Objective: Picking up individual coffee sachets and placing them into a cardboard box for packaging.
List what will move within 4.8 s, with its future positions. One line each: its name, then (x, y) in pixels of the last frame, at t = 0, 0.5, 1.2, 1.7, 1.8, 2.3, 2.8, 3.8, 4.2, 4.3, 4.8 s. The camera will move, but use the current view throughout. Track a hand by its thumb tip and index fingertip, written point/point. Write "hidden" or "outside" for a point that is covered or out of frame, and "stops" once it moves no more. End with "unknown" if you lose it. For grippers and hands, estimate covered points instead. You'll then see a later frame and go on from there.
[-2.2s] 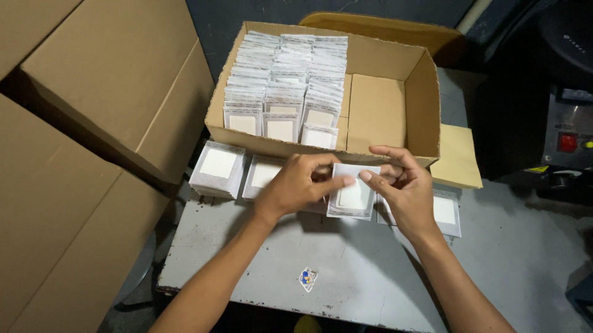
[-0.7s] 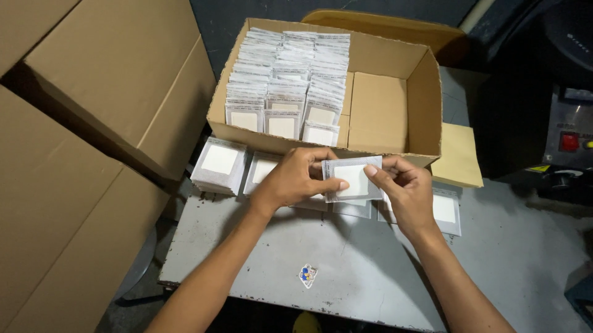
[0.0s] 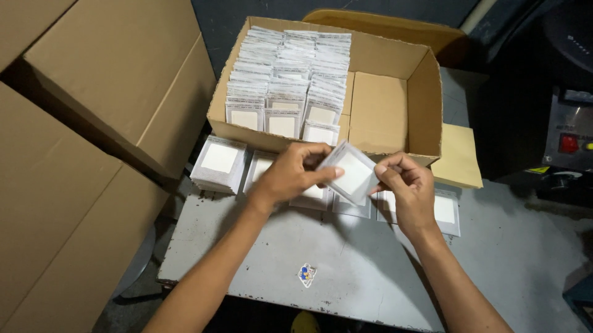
white coffee sachet in translucent wrapper: (350, 173) (347, 170) (355, 157) (354, 154) (355, 155) (354, 157) (265, 188) (252, 179) (251, 178) (251, 178) (265, 171)
left hand: (341, 176)/(338, 171) (347, 181)/(338, 178) (343, 178)/(331, 179) (325, 169)/(326, 165) (325, 169)/(326, 166) (304, 169)/(304, 164) (227, 204)/(230, 192) (236, 202)/(240, 181) (237, 203)/(240, 184) (237, 202)/(242, 183) (263, 160)/(261, 149)
right hand: (376, 166)/(374, 172) (359, 178)/(374, 142) (365, 172)/(389, 133) (362, 176)/(395, 129) (364, 175)/(398, 130) (371, 171)/(395, 153) (284, 192)/(290, 179) (267, 186)/(279, 177) (265, 186)/(277, 179) (267, 181)/(279, 177) (338, 128)/(342, 111)

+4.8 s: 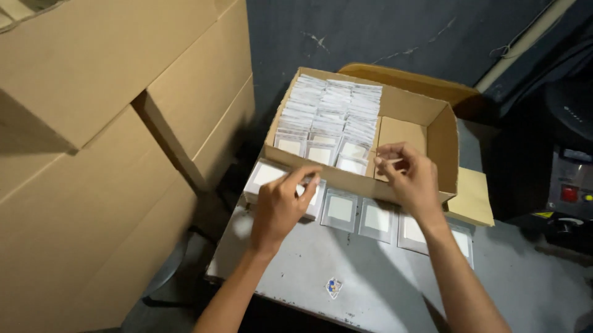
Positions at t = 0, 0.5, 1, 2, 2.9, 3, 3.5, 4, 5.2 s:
white coffee sachet in translucent wrapper: (351, 166) (352, 166) (352, 164) (382, 199) (382, 209) (381, 218) (380, 212) (378, 201) (376, 205)
left hand: (320, 180)/(319, 172) (343, 153)/(346, 154) (343, 153)/(350, 143) (380, 188)/(378, 178) (384, 197)/(374, 196) (384, 204)/(374, 202) (382, 201)/(370, 200) (377, 188)/(369, 192) (378, 204)/(363, 201)
right hand: (377, 161)/(380, 149) (374, 169)/(373, 158) (366, 170)/(363, 165) (396, 197)/(398, 189) (391, 202)/(391, 197) (396, 199)/(393, 200) (401, 193)/(395, 196) (397, 195)/(392, 197) (386, 194)/(386, 197)

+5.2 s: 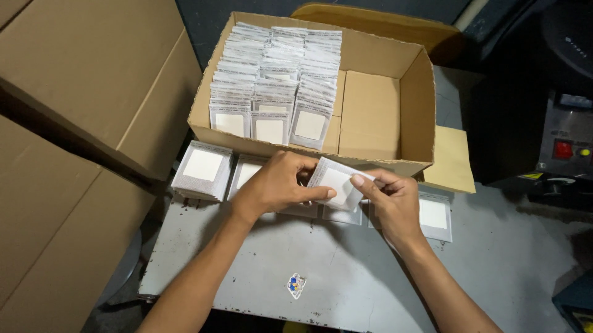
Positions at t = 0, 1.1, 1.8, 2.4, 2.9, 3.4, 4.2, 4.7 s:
white coffee sachet in translucent wrapper: (339, 185) (340, 200) (343, 200) (344, 174) (341, 171) (349, 167) (325, 198) (331, 183)
left hand: (334, 193)/(316, 189) (331, 195)/(328, 197) (331, 199)/(327, 197) (333, 196)/(327, 183) (330, 201)/(327, 180) (333, 186)/(336, 168) (324, 184)/(333, 153) (326, 182)/(327, 146)
right hand: (346, 176)/(348, 178) (350, 184)/(350, 183) (348, 183)/(347, 177) (344, 184)/(351, 161) (347, 186)/(355, 154) (363, 181)/(372, 168) (344, 195)/(351, 156) (337, 199)/(340, 184)

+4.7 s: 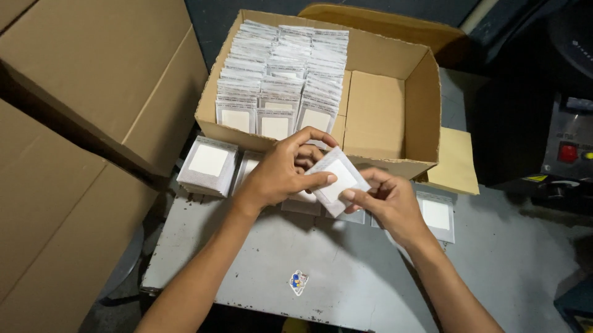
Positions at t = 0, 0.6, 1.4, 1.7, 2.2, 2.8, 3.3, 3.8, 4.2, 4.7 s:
white coffee sachet in translucent wrapper: (336, 181) (344, 169) (341, 171) (347, 195) (352, 190) (350, 167) (347, 169) (347, 168) (351, 165) (354, 168)
left hand: (332, 179)/(334, 144) (329, 180)/(332, 152) (333, 182)/(326, 180) (340, 200)/(336, 192) (336, 194)/(328, 194) (333, 191)/(328, 180) (330, 156)/(323, 178) (333, 171)/(329, 169) (332, 189)/(331, 170) (331, 193)/(330, 178)
right hand: (343, 197)/(345, 182) (342, 185)/(342, 189) (356, 175)/(354, 171) (359, 182)/(359, 178) (363, 174)/(363, 169) (351, 183)/(358, 158) (357, 174)/(348, 168) (349, 187)/(351, 169) (348, 187)/(357, 164) (343, 189)/(348, 186)

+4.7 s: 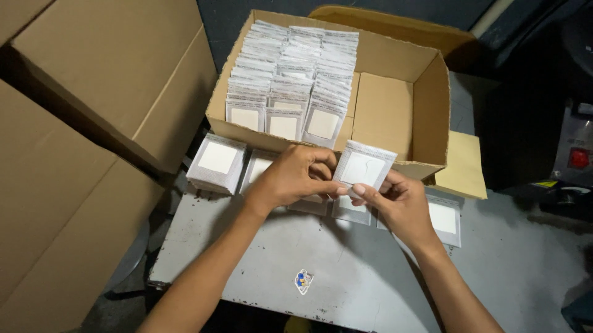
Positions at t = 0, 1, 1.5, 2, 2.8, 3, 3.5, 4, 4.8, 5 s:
white coffee sachet in translucent wrapper: (363, 169) (359, 164) (353, 169) (354, 169) (343, 206) (347, 191) (369, 196) (354, 197) (333, 184) (314, 190)
left hand: (340, 193)/(339, 178) (330, 172)/(329, 172) (320, 172)/(328, 169) (320, 171)/(329, 168) (336, 178)/(337, 183) (332, 166)/(333, 172) (344, 185)/(346, 180) (342, 187)/(343, 181) (250, 203)/(251, 200) (228, 223)/(230, 211)
right hand: (352, 189)/(357, 186) (370, 179)/(377, 165) (374, 176)/(375, 170) (377, 175)/(377, 169) (364, 182)/(363, 179) (359, 186)/(360, 177) (368, 204)/(382, 194) (359, 201)/(362, 192) (345, 197)/(348, 189) (325, 201)/(331, 187)

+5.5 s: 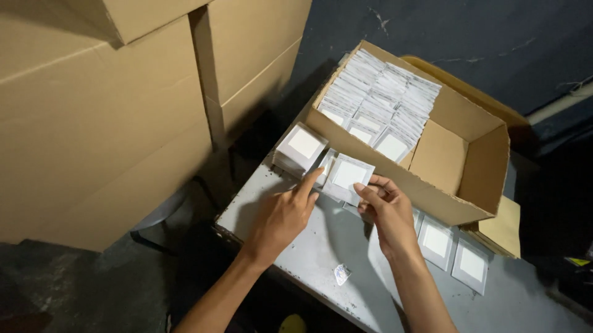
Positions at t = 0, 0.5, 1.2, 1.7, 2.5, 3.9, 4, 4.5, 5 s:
white coffee sachet in translucent wrapper: (348, 178) (343, 172) (341, 169) (338, 171) (339, 172) (343, 169) stops
left hand: (314, 199)/(325, 172) (313, 197)/(323, 170) (317, 196)/(327, 171) (306, 178)/(316, 169) (294, 123)/(299, 118) (357, 121)/(366, 115) (360, 119)/(372, 115) (356, 127)/(370, 118) (358, 125)/(367, 120)
right hand: (357, 187)/(364, 180) (352, 179)/(363, 178) (346, 179)/(356, 171) (352, 180)/(362, 172) (331, 173)/(340, 155) (417, 153)/(418, 138) (406, 151)/(403, 136) (369, 142)/(377, 130) (372, 140)/(378, 125)

